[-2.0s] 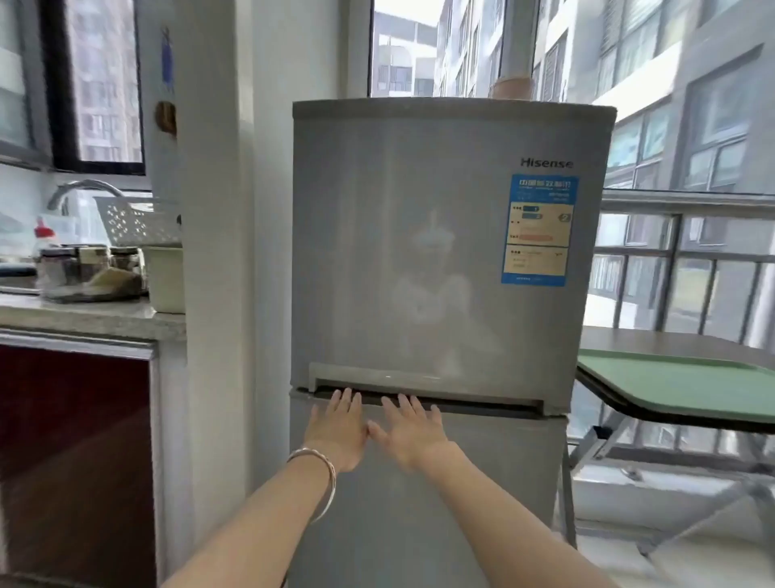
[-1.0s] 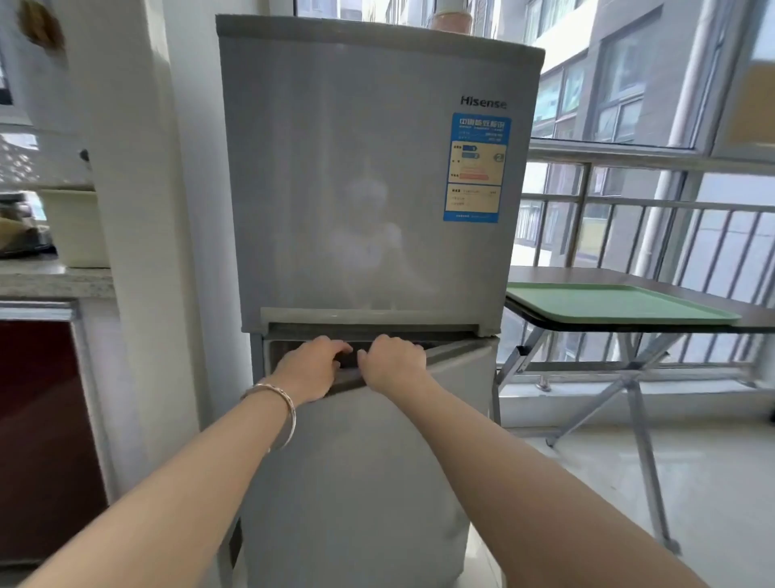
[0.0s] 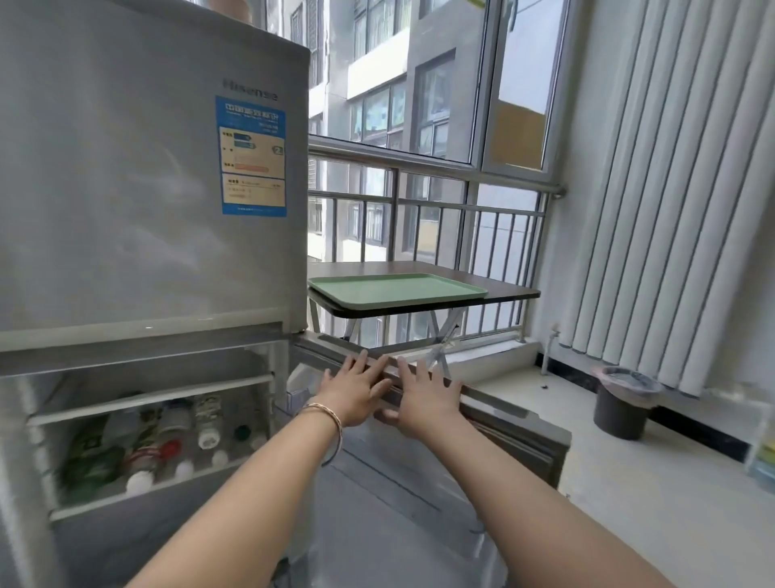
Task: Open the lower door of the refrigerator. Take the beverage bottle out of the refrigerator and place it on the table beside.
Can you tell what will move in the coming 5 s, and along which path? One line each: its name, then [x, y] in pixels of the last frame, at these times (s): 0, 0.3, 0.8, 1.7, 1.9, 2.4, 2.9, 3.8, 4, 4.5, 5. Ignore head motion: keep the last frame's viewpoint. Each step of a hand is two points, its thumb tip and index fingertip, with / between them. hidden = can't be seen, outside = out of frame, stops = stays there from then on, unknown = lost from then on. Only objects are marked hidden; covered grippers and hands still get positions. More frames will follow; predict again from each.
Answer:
grey lower refrigerator door: [412, 503] [414, 500] [365, 411] stops
clear ribbed bottle with green cap: [240, 422] [240, 422] [240, 422] [240, 422] [239, 416] [233, 411] [227, 404] [361, 231] [343, 232] [335, 235] [335, 236]
left hand: [388, 381]/[386, 355] [397, 381]/[390, 352] [278, 377]/[266, 371] [206, 421]/[199, 424] [204, 427]/[194, 433] [192, 432]/[193, 416] [236, 418]/[231, 388] [352, 236]/[346, 246] [344, 237]/[332, 244] [344, 241]/[333, 251] [279, 273]/[284, 304]
right hand: [377, 410]/[402, 355] [384, 406]/[411, 355] [282, 378]/[291, 380] [224, 455]/[229, 435] [229, 438]/[235, 432] [241, 430]/[227, 410] [217, 353]/[227, 347] [345, 275]/[373, 255] [334, 272]/[355, 255] [332, 270]/[347, 262] [263, 315]/[261, 318]

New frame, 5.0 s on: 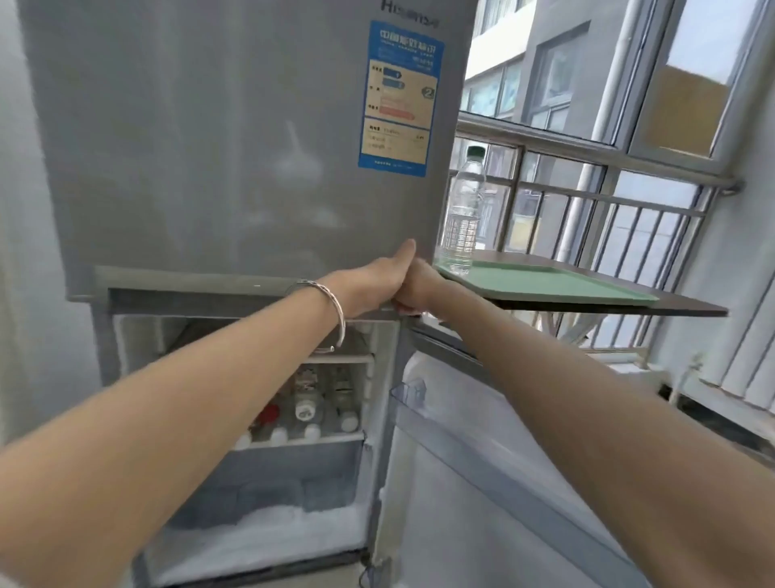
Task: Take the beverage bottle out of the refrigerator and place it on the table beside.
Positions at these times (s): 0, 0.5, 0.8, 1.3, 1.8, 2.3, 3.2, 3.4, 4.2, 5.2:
white-capped bottle with yellow label: [306, 390] [305, 391] [304, 391] [308, 393] [329, 393] [415, 289] [501, 229] stops
water bottle with red cap and red label: [271, 406] [271, 406] [271, 406] [271, 406] [271, 406] [271, 406] [271, 406] [271, 406] [271, 406] [274, 390]
left hand: [414, 240]/[408, 279] [314, 360]/[309, 383] [299, 377]/[300, 405] [296, 404]/[300, 401] [337, 386]/[336, 354] [441, 257]/[419, 233] [499, 221]/[488, 242] [498, 221]/[486, 241] [419, 258]/[418, 292] [243, 416]/[246, 423]
right hand: [386, 289]/[386, 291] [301, 410]/[301, 399] [300, 430]/[297, 398] [323, 394]/[311, 375] [325, 366]/[327, 328] [395, 307]/[413, 324] [478, 236]/[496, 240] [478, 239]/[487, 245] [399, 277]/[407, 291] [263, 433]/[260, 418]

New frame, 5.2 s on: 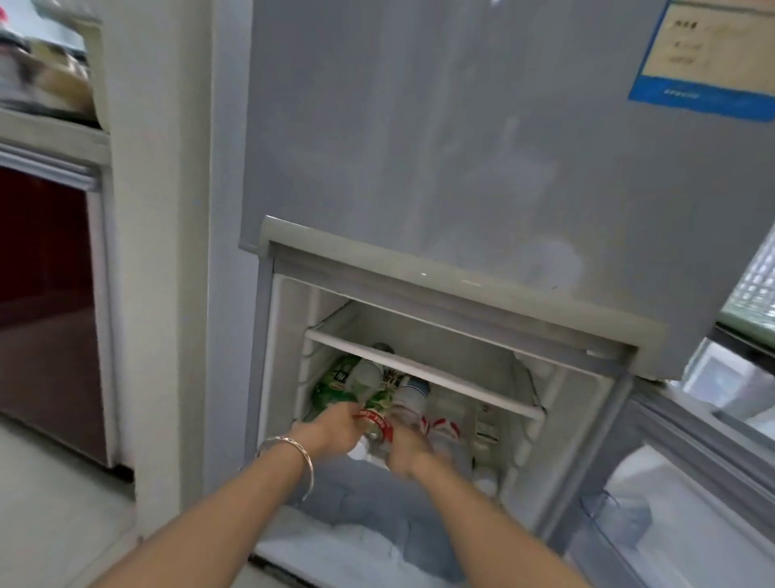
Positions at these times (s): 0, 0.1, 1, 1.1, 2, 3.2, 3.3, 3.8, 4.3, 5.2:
water bottle with red cap and red label: [408, 404] [413, 405] [492, 402] [535, 373] outside outside stops
water bottle with green cap and green-white label: [367, 373] [367, 373] hidden hidden hidden hidden hidden hidden [367, 377] [365, 399]
left hand: [367, 424]/[369, 433] [371, 427]/[373, 433] [545, 381]/[529, 344] [593, 344]/[578, 308] outside [749, 187]/[733, 237] [626, 230]/[613, 278] [370, 376]/[367, 405] [380, 404]/[361, 398] [402, 284]/[369, 302]
right hand: [384, 452]/[385, 431] [396, 449]/[397, 422] [534, 403]/[528, 359] [577, 454]/[555, 399] outside [740, 215]/[762, 229] [610, 253]/[616, 268] [337, 415]/[350, 411] [365, 430]/[387, 387] [368, 440]/[380, 383]

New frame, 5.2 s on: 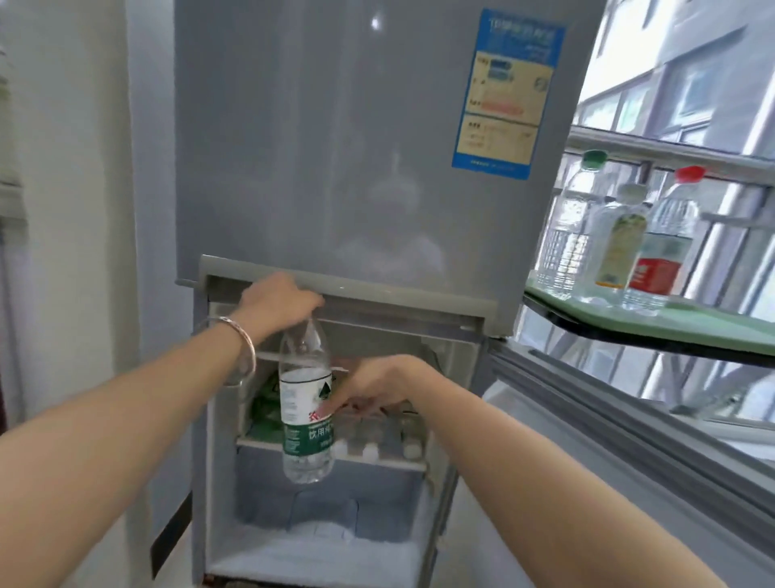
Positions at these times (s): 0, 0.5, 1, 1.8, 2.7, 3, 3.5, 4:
water bottle with green cap and green-white label: [306, 394] [502, 250] [615, 217] [595, 226] stops
bright green tea bottle: [266, 406] [266, 406] hidden hidden [279, 399] [278, 403] [263, 417] [308, 396]
left hand: [326, 298]/[302, 314] [515, 128]/[517, 165] [629, 240]/[600, 227] [478, 301]/[480, 325] [286, 422]/[273, 423] [274, 431]/[266, 439] [256, 370]/[242, 376] [355, 280]/[309, 291]
right hand: [315, 419]/[317, 380] [513, 260]/[500, 261] [597, 220]/[620, 216] [494, 252]/[491, 253] [297, 425]/[298, 405] [311, 423]/[310, 406] [290, 440]/[299, 407] [311, 398]/[310, 375]

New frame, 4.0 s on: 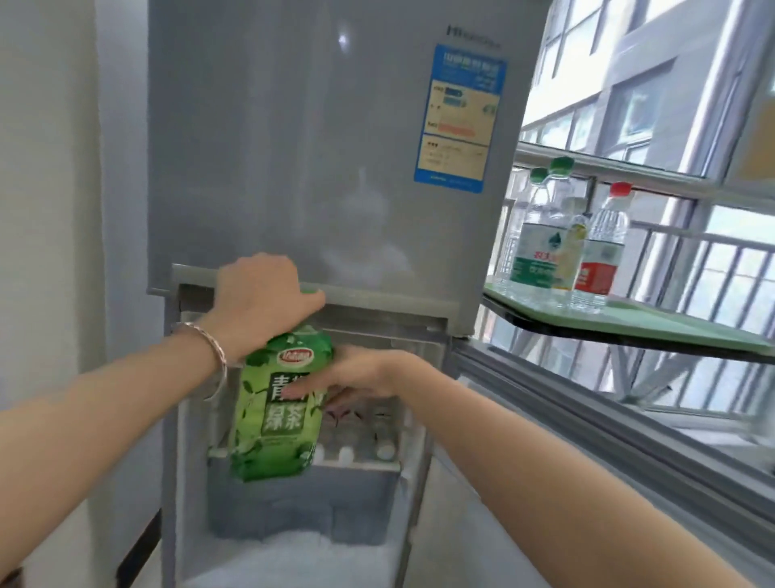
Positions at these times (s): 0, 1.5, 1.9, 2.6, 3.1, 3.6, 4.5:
bright green tea bottle: [281, 398] [589, 249] [593, 256] stops
grape tea bottle with white cap: hidden hidden hidden [297, 408] [290, 419] [265, 411] [480, 212]
left hand: [325, 286]/[281, 297] [583, 288]/[586, 251] [523, 271]/[532, 272] [298, 430]/[299, 441] [296, 444]/[279, 458] [265, 377]/[248, 394] [471, 158]/[450, 137]
right hand: [284, 397]/[283, 378] [592, 248]/[585, 253] [568, 229]/[563, 249] [302, 406]/[307, 421] [303, 439]/[303, 435] [305, 446]/[315, 421] [492, 217]/[480, 215]

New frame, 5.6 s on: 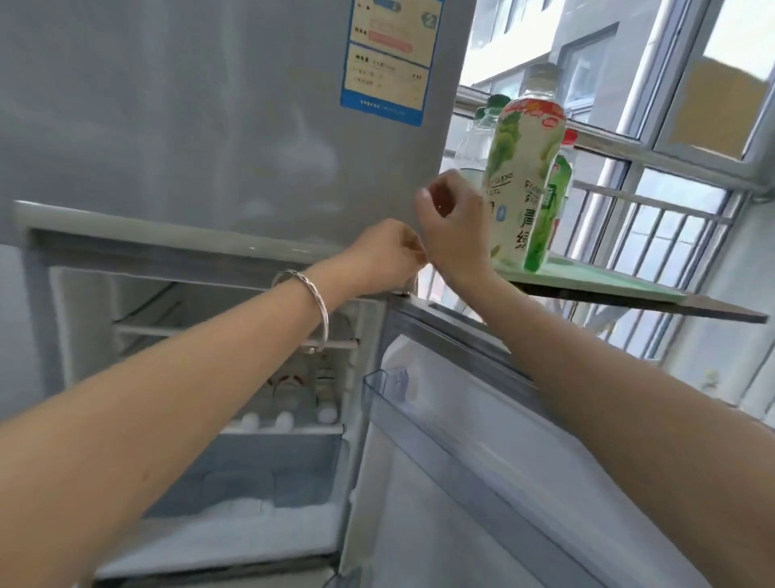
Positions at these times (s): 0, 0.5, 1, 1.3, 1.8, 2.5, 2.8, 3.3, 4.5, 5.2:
clear water bottle with white cap and red markings: [256, 406] [256, 406] [258, 392] [241, 380] [208, 393] [517, 154] [637, 161] [588, 192] [569, 205] hidden
left hand: [421, 256]/[425, 270] [263, 408]/[258, 420] [272, 417]/[253, 422] [233, 388]/[226, 394] [236, 303]/[222, 312] [541, 91]/[504, 49] [636, 190]/[612, 203] [628, 223]/[611, 234] [290, 361]/[291, 379] [307, 404]/[291, 419]
right hand: [424, 193]/[427, 204] [253, 385]/[253, 406] [279, 412]/[280, 407] [268, 418]/[280, 399] [215, 419]/[220, 382] [527, 166]/[494, 169] [643, 170]/[608, 175] [579, 213]/[567, 213] [302, 341]/[292, 350] [315, 404]/[309, 402]

